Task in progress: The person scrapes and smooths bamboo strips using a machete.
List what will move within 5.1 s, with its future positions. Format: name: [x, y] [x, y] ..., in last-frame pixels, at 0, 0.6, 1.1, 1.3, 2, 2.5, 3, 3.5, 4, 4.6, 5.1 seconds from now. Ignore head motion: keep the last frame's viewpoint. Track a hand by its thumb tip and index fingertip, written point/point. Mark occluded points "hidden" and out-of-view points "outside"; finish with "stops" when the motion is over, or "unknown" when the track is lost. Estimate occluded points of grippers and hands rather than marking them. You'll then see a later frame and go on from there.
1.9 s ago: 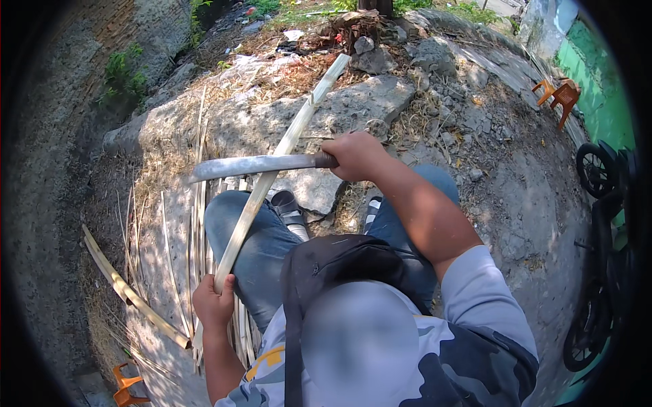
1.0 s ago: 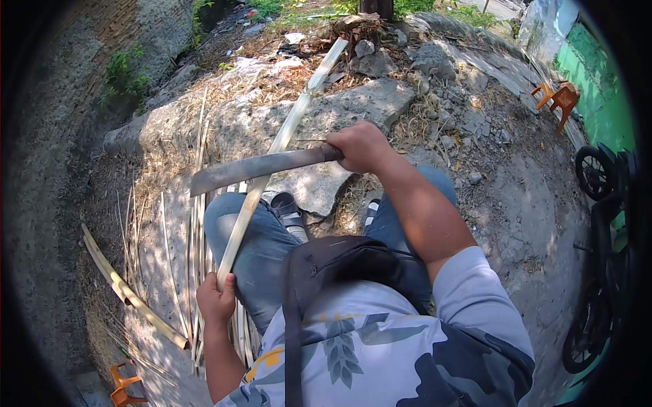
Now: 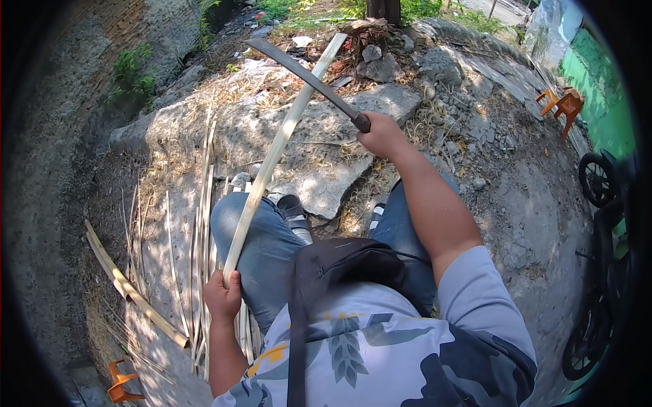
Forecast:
machete: [314, 82] [270, 186] [280, 127] [271, 205] [276, 152] [340, 69] [274, 200] [334, 65] [284, 154] [335, 63] [328, 69]
long bamboo strip: [273, 156] [269, 154] [271, 150] [277, 156] [280, 153] [284, 148] [281, 148] [282, 141] [280, 142] [281, 145] [278, 151]
left hand: [237, 271]/[227, 284] [229, 269]/[226, 286] [228, 267]/[226, 284] [225, 267]/[223, 284] [227, 264]/[224, 280] [227, 262]/[225, 278] [224, 263]/[223, 280] [225, 263]/[224, 279] [225, 263]/[222, 279] [224, 264]/[221, 280] [228, 269]/[221, 277]
right hand: [356, 138]/[357, 130] [341, 169]/[339, 161] [347, 154]/[346, 145] [336, 178]/[332, 174] [345, 158]/[344, 150] [370, 126]/[374, 116] [341, 170]/[338, 164] [367, 124]/[370, 114] [358, 144]/[355, 137] [368, 121]/[372, 115] [365, 123]/[372, 116]

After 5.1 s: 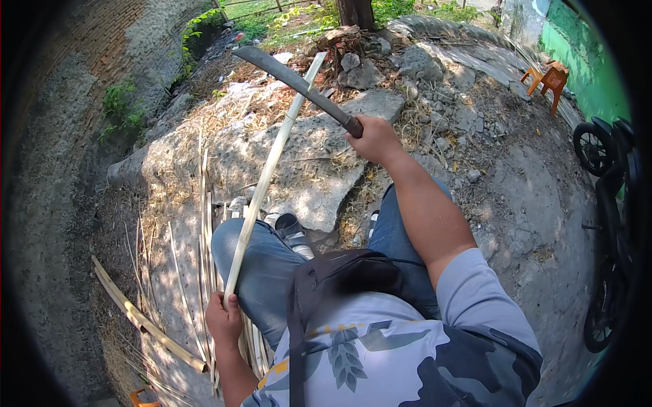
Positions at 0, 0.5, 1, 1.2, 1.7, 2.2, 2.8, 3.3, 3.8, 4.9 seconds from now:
machete: [304, 88] [289, 110] [271, 188] [298, 110] [267, 197] [373, 84] [265, 153] [266, 169] [262, 214] [300, 107]
long bamboo strip: [267, 174] [260, 188] [260, 197] [257, 206] [261, 205] [238, 203] [241, 203] [265, 201] [272, 202] [280, 201]
left hand: [233, 293]/[227, 301] [230, 308]/[230, 323] [225, 312]/[225, 327] [222, 317]/[221, 333] [224, 313]/[224, 328] [220, 320]/[221, 334] [235, 318]/[239, 324] [238, 302]/[233, 314] [238, 299]/[228, 314] [248, 294]/[242, 302]
right hand: [347, 135]/[353, 127] [345, 144]/[347, 135] [337, 163]/[333, 157] [354, 145]/[353, 133] [334, 175]/[330, 168] [368, 124]/[371, 126] [334, 160]/[333, 151] [333, 172]/[327, 165] [326, 195]/[317, 189] [349, 151]/[347, 143]

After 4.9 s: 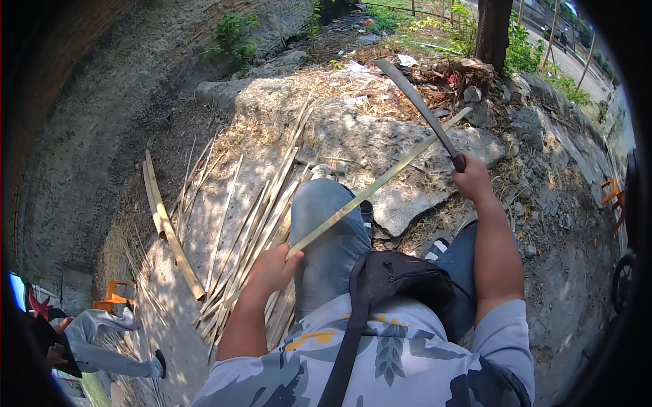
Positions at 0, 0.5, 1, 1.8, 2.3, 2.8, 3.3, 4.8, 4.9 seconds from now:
machete: [427, 114] [358, 183] [382, 140] [373, 147] [428, 114] [362, 167] [357, 168] [341, 199] [339, 202]
long bamboo strip: [375, 186] [376, 184] [371, 179] [372, 177] [375, 178] [371, 183] [367, 180] [359, 167] [359, 167]
left hand: [303, 254]/[290, 258] [295, 254]/[280, 259] [298, 252]/[286, 260] [299, 252]/[287, 259] [299, 252]/[286, 259] [299, 252]/[285, 259] [295, 250]/[280, 261] [284, 246]/[279, 263] [284, 246]/[279, 262]
right hand: [451, 173]/[452, 166] [426, 191]/[424, 183] [433, 186]/[433, 176] [430, 188]/[431, 180] [450, 174]/[452, 166] [429, 188]/[429, 182] [420, 197]/[417, 186] [407, 204]/[405, 197] [408, 203]/[406, 196]

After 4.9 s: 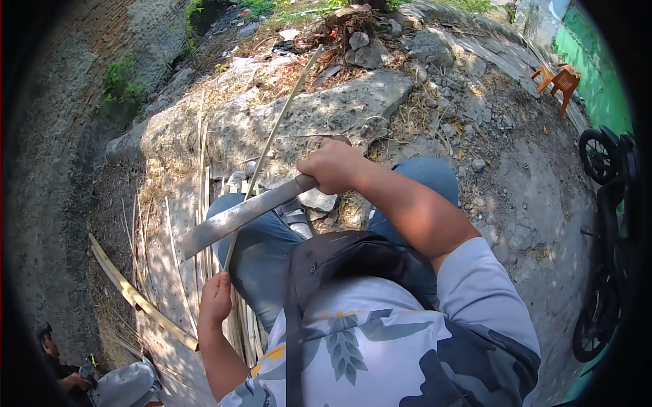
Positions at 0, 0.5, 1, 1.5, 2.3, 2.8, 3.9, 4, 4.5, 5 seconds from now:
machete: [253, 208] [248, 156] [286, 73] [269, 100] [256, 159] [280, 109] [285, 95] [273, 122] [307, 75] [266, 145]
long bamboo strip: [261, 163] [263, 143] [261, 138] [283, 75] [272, 110] [276, 122] [283, 126] [281, 130] [283, 125] [277, 122]
left hand: [225, 271]/[230, 287] [227, 265]/[232, 282] [246, 274]/[232, 284] [243, 176]/[234, 183] [224, 221]/[229, 240] [232, 225]/[236, 242] [236, 223]/[234, 238] stops
right hand: [322, 177]/[317, 171] [330, 154]/[327, 147] [342, 123]/[344, 114] [343, 124]/[345, 112] [329, 157]/[331, 148] [343, 137]/[346, 130] [345, 130]/[347, 124] [339, 144]/[340, 138] [351, 122]/[351, 117] [334, 160]/[331, 144]

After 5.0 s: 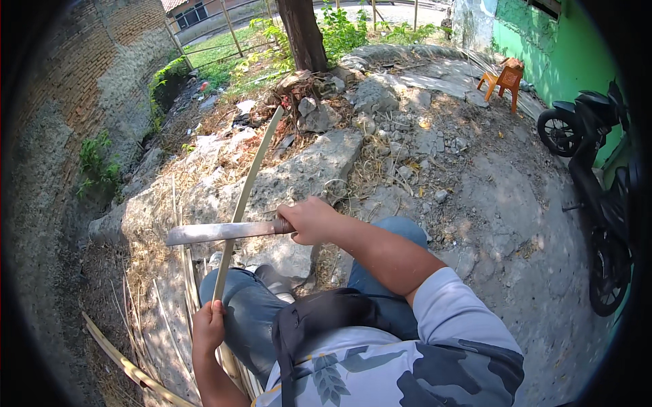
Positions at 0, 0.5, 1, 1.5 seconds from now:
machete: [234, 230] [241, 227] [230, 213] [226, 263]
right hand: [296, 233]/[291, 219] [293, 229]/[298, 212] [284, 221]/[298, 207] [274, 252]/[286, 233]

